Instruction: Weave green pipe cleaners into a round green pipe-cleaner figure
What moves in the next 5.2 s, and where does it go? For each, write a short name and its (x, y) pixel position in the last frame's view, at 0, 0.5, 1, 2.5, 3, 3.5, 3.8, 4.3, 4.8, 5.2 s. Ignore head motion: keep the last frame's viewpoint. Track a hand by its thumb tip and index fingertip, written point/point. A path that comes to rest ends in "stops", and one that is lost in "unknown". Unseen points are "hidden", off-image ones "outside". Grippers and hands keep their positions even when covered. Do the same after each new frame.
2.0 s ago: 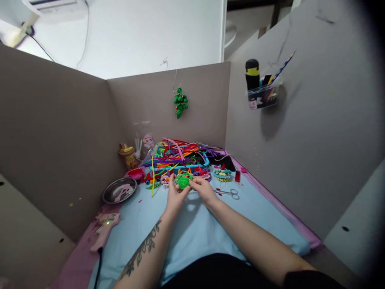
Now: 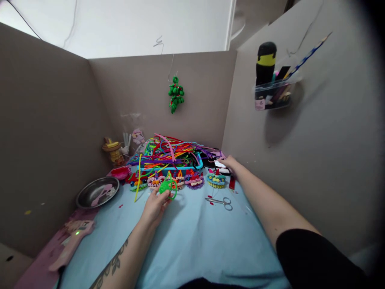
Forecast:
round green pipe-cleaner figure: (167, 187) (169, 188) (169, 188) (174, 193) (172, 192) (173, 194) (174, 194) (173, 192) stops
left hand: (171, 190)/(167, 186) (172, 191)/(168, 188) (174, 193)/(168, 185) (176, 199)/(173, 189) (175, 197)/(173, 188) unknown

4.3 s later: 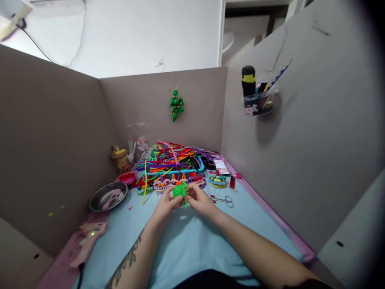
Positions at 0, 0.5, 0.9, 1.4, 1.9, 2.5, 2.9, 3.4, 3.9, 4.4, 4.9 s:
left hand: (184, 197)/(178, 188) (182, 195)/(179, 188) (181, 194)/(179, 188) (176, 190)/(173, 186) unknown
right hand: (186, 198)/(186, 194) (183, 205)/(181, 194) (186, 198)/(185, 195) (184, 208)/(183, 212) (194, 186)/(192, 189) (189, 194)/(185, 191) (190, 193)/(186, 190) (189, 193)/(188, 192) (189, 194)/(185, 192) (189, 201)/(183, 196) (185, 203)/(179, 205)

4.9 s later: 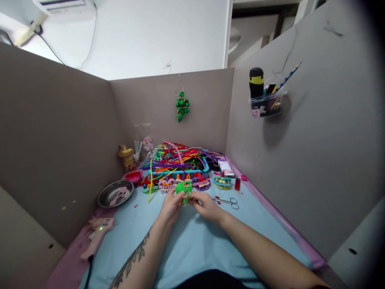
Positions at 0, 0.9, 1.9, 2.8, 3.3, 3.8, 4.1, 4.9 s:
right hand: (191, 203)/(185, 204) (195, 192)/(192, 188) (195, 192)/(192, 194) (190, 194)/(191, 191) (191, 192)/(193, 196) (193, 190)/(194, 194) (194, 187)/(195, 190) (193, 190)/(194, 191)

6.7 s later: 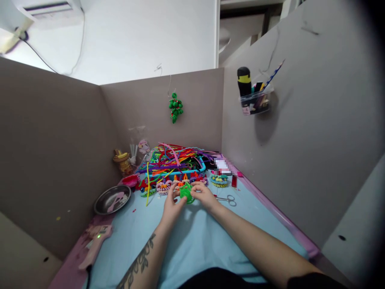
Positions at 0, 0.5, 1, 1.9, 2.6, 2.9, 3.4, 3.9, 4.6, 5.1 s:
right hand: (190, 193)/(192, 195) (192, 189)/(193, 192) (190, 190)/(191, 193) (188, 193)/(189, 197) (196, 184)/(195, 184) (195, 187)/(194, 187) (204, 181)/(201, 182) (199, 186)/(196, 185) (194, 186)/(195, 187) (190, 192)/(191, 192)

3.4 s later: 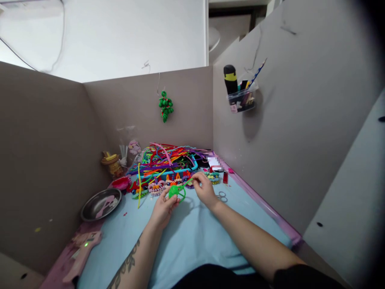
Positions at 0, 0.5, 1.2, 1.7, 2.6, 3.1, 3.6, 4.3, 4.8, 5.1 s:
right hand: (195, 180)/(192, 181) (190, 185)/(188, 184) (185, 185)/(187, 186) (181, 192)/(183, 192) (172, 222)/(171, 226) (181, 194)/(179, 195) (184, 191)/(181, 190) (182, 192)/(181, 192) (182, 191)/(182, 191) (180, 196)/(179, 195)

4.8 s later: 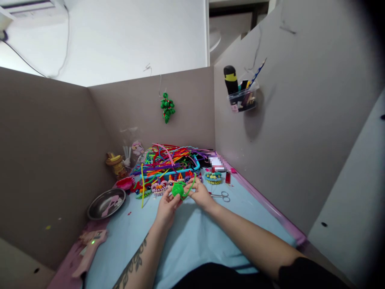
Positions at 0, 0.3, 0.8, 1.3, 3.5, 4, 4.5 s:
left hand: (180, 195)/(175, 187) (178, 194)/(174, 188) (183, 197)/(180, 190) (174, 191)/(170, 189) unknown
right hand: (184, 190)/(185, 191) (182, 196)/(182, 195) (186, 189)/(186, 188) (188, 184)/(193, 190) (211, 165)/(221, 159) (212, 164)/(219, 158) (209, 159)/(214, 153)

